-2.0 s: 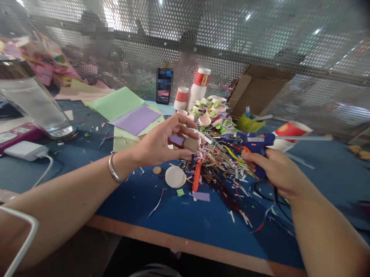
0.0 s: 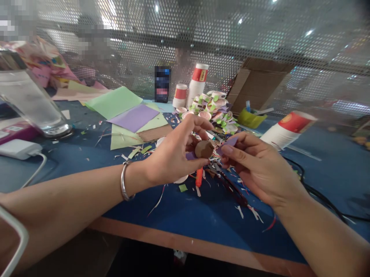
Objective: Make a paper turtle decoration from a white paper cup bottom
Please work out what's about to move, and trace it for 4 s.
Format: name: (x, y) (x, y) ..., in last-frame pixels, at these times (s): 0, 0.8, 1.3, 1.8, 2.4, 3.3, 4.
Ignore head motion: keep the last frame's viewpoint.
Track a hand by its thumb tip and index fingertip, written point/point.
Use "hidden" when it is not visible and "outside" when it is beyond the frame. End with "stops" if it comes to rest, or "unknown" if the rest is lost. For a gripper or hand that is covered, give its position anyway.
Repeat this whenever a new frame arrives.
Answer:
brown cardboard turtle body with purple flipper: (203, 149) (207, 157) (210, 160) (209, 163) (209, 163) (205, 160) (201, 157)
small purple paper strip: (230, 143) (223, 145) (223, 145) (221, 148) (220, 146) (215, 146) (209, 143)
left hand: (208, 163)/(210, 133) (217, 172)/(214, 142) (219, 155)/(208, 133) (212, 157)/(209, 143) (214, 157)/(206, 149) (210, 153)/(206, 144) (211, 150)/(202, 149)
right hand: (221, 148)/(227, 148) (215, 149)/(219, 153) (215, 150)/(219, 153) (213, 152)/(216, 154) (212, 152)/(214, 155) (212, 152)/(212, 156) (210, 154)/(213, 159)

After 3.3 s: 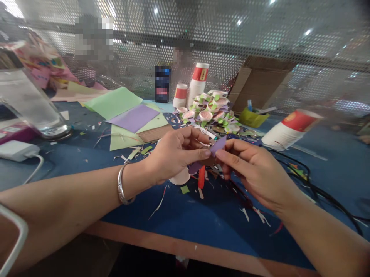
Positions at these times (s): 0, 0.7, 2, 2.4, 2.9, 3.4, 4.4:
brown cardboard turtle body with purple flipper: (208, 160) (204, 158) (202, 162) (209, 154) (215, 151) (219, 148) (212, 152)
small purple paper strip: (218, 145) (212, 143) hidden (204, 147) (211, 140) (218, 133) (209, 135)
white paper cup bottom: (180, 176) (180, 176) (180, 176) (180, 176) (179, 173) (192, 149) (201, 154)
left hand: (213, 153)/(208, 144) (214, 149)/(205, 149) (202, 152)/(203, 148) (181, 166)/(187, 157) (187, 195)/(180, 167) (202, 166)/(200, 137) (204, 152)/(199, 142)
right hand: (215, 152)/(215, 156) (213, 154)/(216, 159) (213, 165)/(205, 162) (217, 158)/(218, 154) (220, 153)/(222, 151) (224, 150)/(226, 150) (213, 154)/(217, 153)

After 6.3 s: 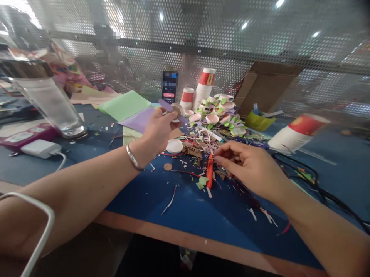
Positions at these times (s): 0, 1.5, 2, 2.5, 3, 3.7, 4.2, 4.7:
brown cardboard turtle body with purple flipper: (174, 113) (171, 112) (174, 115) (178, 118) (181, 121) (193, 133) (193, 129) (197, 132)
small purple paper strip: (165, 105) (163, 107) (166, 109) (171, 111) (173, 115) hidden hidden hidden
white paper cup bottom: (177, 112) (174, 112) (178, 114) (182, 116) (185, 118) (192, 137) (197, 137) (202, 133)
white paper cup bottom: (175, 145) (174, 149) (189, 148) (188, 148) (190, 148) (203, 134) (202, 134) (205, 132)
left hand: (177, 112)/(176, 110) (174, 113)/(171, 110) (177, 115)/(174, 113) (182, 119)/(181, 113) (185, 120)/(182, 118) (196, 128)/(199, 128) (196, 132)/(202, 130) (199, 135)/(195, 128)
right hand: (214, 158)/(215, 159) (181, 151)/(184, 153) (198, 146)/(200, 143) (193, 150)/(195, 142) (191, 154)/(191, 142) (203, 141)/(207, 125) stops

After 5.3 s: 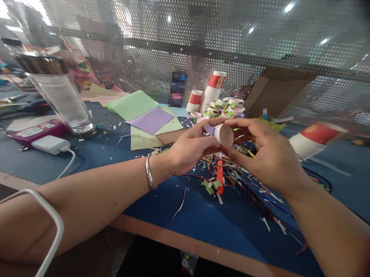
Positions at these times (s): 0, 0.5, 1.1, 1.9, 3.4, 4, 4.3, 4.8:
brown cardboard turtle body with purple flipper: (212, 131) (203, 129) (204, 132) hidden (213, 142) (212, 139) stops
white paper cup bottom: (218, 135) (218, 137) (220, 138) (221, 133) (222, 136) (216, 142) stops
left hand: (224, 143)/(229, 123) (219, 136)/(216, 121) (222, 137)/(211, 131) (222, 131)/(211, 133) (225, 126)/(217, 133) (224, 124)/(229, 132) (221, 123)/(226, 134) (224, 125)/(226, 135)

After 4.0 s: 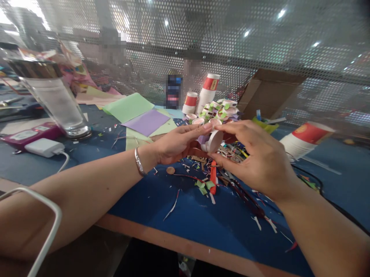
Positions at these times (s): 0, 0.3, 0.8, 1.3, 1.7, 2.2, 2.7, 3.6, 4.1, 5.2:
brown cardboard turtle body with purple flipper: (203, 140) (204, 138) (204, 140) hidden hidden hidden hidden (217, 128) stops
white paper cup bottom: (206, 142) (204, 144) (205, 144) (208, 143) (207, 141) (209, 139) (210, 135) (212, 135) stops
white paper cup bottom: (215, 142) (213, 142) (214, 142) (213, 143) (213, 144) (215, 139) (217, 136) (220, 134) stops
left hand: (213, 125)/(219, 133) (211, 124)/(217, 134) (213, 127)/(215, 136) (211, 137)/(202, 141) (219, 142)/(203, 143) (219, 149)/(206, 147) (216, 150)/(200, 149) (218, 146)/(211, 151) (219, 145)/(212, 148) (219, 147)/(225, 146)
right hand: (215, 150)/(214, 129) (213, 151)/(213, 131) (215, 151)/(212, 130) (212, 152)/(209, 133) (210, 153)/(207, 135) (222, 143)/(214, 136) (217, 141)/(222, 128) (217, 139)/(221, 128) (219, 137)/(220, 128) (221, 135)/(222, 127)

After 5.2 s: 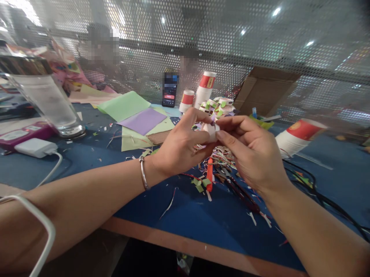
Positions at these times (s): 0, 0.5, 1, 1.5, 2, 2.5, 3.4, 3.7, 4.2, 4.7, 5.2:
brown cardboard turtle body with purple flipper: (213, 125) hidden hidden hidden hidden hidden (214, 134) (214, 134) (212, 132) (211, 137) (206, 153)
white paper cup bottom: (217, 130) (217, 131) (218, 132) (218, 134) (219, 135) (219, 141) (217, 141) (217, 140) (214, 139) (212, 144) (210, 154)
left hand: (215, 144)/(220, 143) (215, 144)/(215, 148) (216, 146)/(214, 151) (219, 147)/(214, 150) (218, 147)/(215, 151) (217, 148)/(216, 152) (216, 142)/(205, 139) (217, 144)/(205, 141) (217, 143)/(203, 142) (212, 141)/(201, 138) (208, 144)/(207, 141)
right hand: (216, 133)/(217, 124) (215, 134)/(218, 126) (216, 135)/(220, 126) (216, 136)/(221, 127) (218, 136)/(223, 128) (218, 135)/(224, 130) (216, 138)/(221, 131) (217, 139)/(221, 130) (214, 138)/(216, 130) (226, 129)/(228, 123) (215, 138)/(214, 140)

